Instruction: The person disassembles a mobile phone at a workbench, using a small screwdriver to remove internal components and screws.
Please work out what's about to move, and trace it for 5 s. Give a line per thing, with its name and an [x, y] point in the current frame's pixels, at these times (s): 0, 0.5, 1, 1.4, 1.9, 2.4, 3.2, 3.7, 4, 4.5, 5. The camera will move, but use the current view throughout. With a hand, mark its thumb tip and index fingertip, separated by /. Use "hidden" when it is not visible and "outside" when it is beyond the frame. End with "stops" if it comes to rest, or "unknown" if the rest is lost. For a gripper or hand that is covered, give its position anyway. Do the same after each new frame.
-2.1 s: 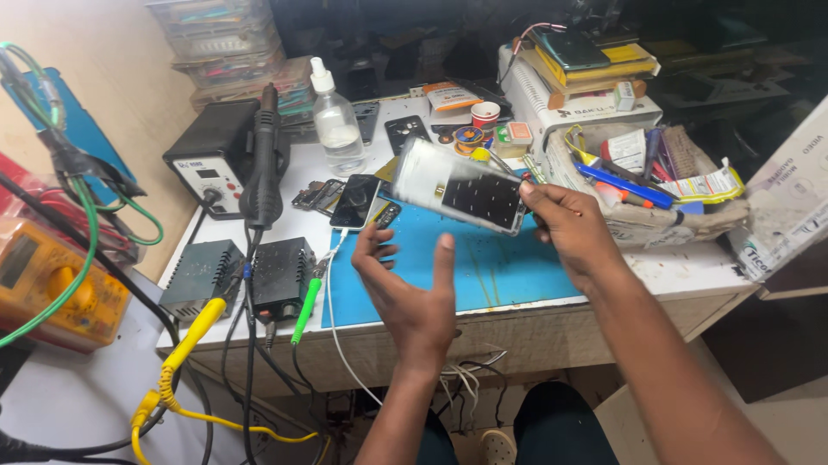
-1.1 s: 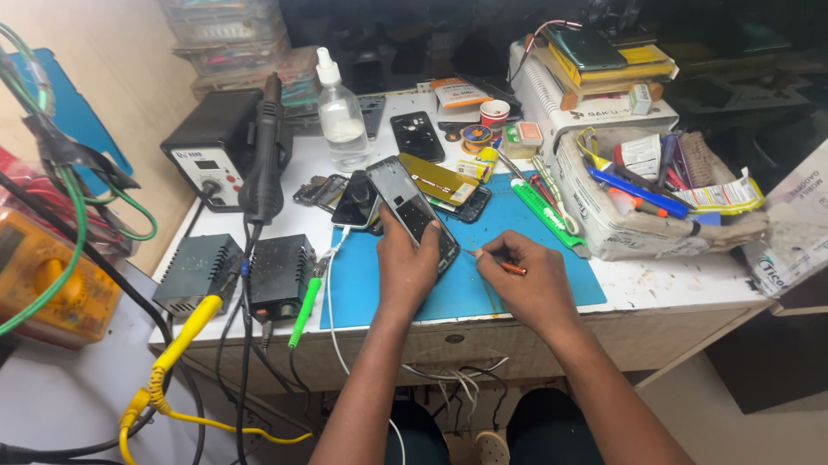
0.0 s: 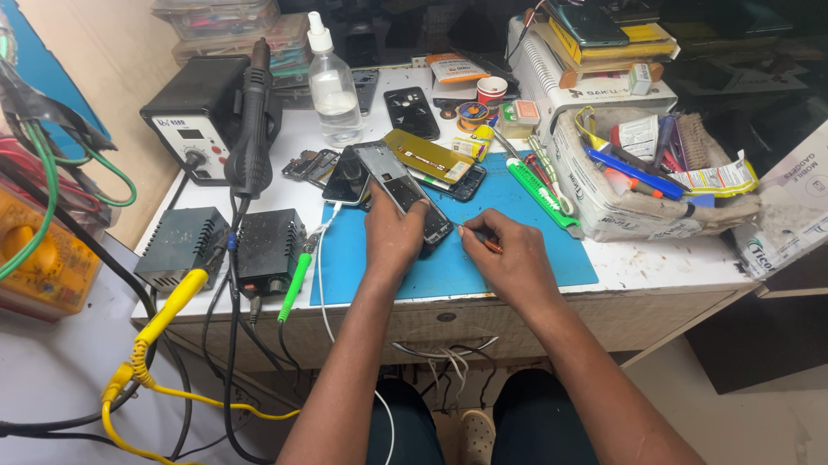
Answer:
small orange screwdriver: [480, 238] [481, 246] [467, 243] [473, 241] [486, 235] [453, 219] [518, 225] [537, 198] [498, 229] [494, 231] [489, 234]
left hand: [422, 203]/[383, 174] [426, 199]/[390, 166] [424, 201]/[411, 180] [424, 200]/[412, 189] [417, 197]/[408, 185] [419, 199]/[411, 185] [429, 200]/[415, 185] [430, 193]/[389, 164] [424, 191]/[354, 153] [427, 200]/[343, 158] [425, 201]/[343, 161]
right hand: [460, 233]/[468, 228] [465, 240]/[467, 230] [452, 242]/[464, 238] [456, 234]/[464, 231] [464, 222]/[465, 211] [443, 222]/[447, 212] [485, 217]/[489, 226] [536, 194]/[528, 191] [478, 227]/[482, 224] [476, 231]/[480, 225] [470, 233]/[474, 225]

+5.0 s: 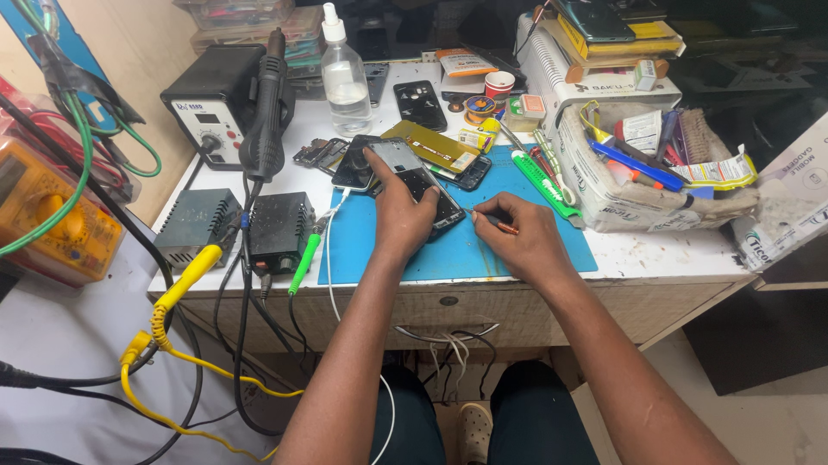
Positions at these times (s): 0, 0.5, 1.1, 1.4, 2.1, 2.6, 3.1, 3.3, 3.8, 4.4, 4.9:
silver and black phone chassis: [417, 185] [416, 184] [420, 186] [420, 187] [418, 185] [418, 186] [429, 179] [434, 179] [427, 178] stops
left hand: [433, 190]/[356, 150] [434, 187]/[356, 146] [432, 192]/[363, 157] [431, 191]/[361, 154] [430, 191]/[361, 155] [428, 192]/[361, 157] [439, 191]/[376, 130] [445, 193]/[386, 123] [440, 189]/[373, 127] stops
right hand: [476, 220]/[480, 214] [473, 217]/[477, 209] [473, 218]/[480, 214] [481, 215]/[487, 215] [476, 216]/[482, 213] [470, 217]/[477, 211] [466, 211]/[468, 200] [469, 216]/[474, 211] [479, 202]/[487, 194] [470, 222]/[474, 213] [470, 220]/[475, 209]

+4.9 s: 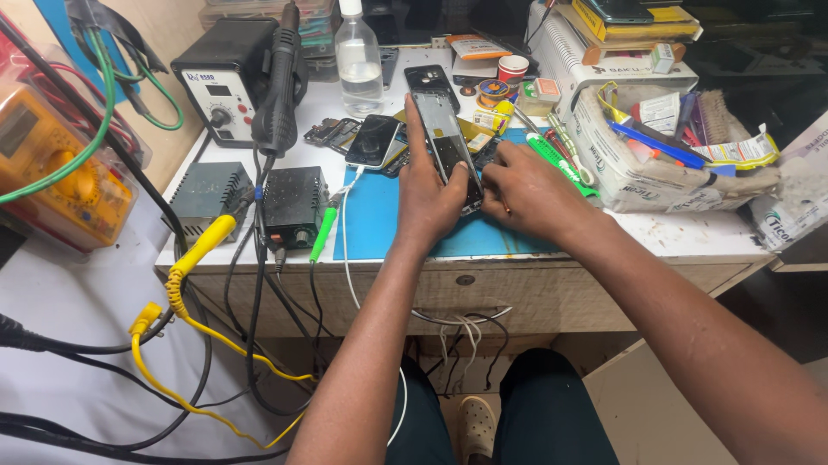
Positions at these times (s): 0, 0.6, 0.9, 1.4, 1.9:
silver and black phone chassis: [448, 149] [442, 171] stops
small orange screwdriver: [499, 203] [526, 203] [523, 210] [519, 210] [513, 200]
left hand: [457, 168]/[398, 96] [447, 172]/[384, 137] [449, 171]/[384, 139] [447, 175]/[378, 145] [448, 175]/[379, 147]
right hand: [487, 198]/[493, 187] [506, 198]/[509, 185] [504, 206]/[508, 204] [504, 206]/[509, 206] [495, 198]/[499, 195]

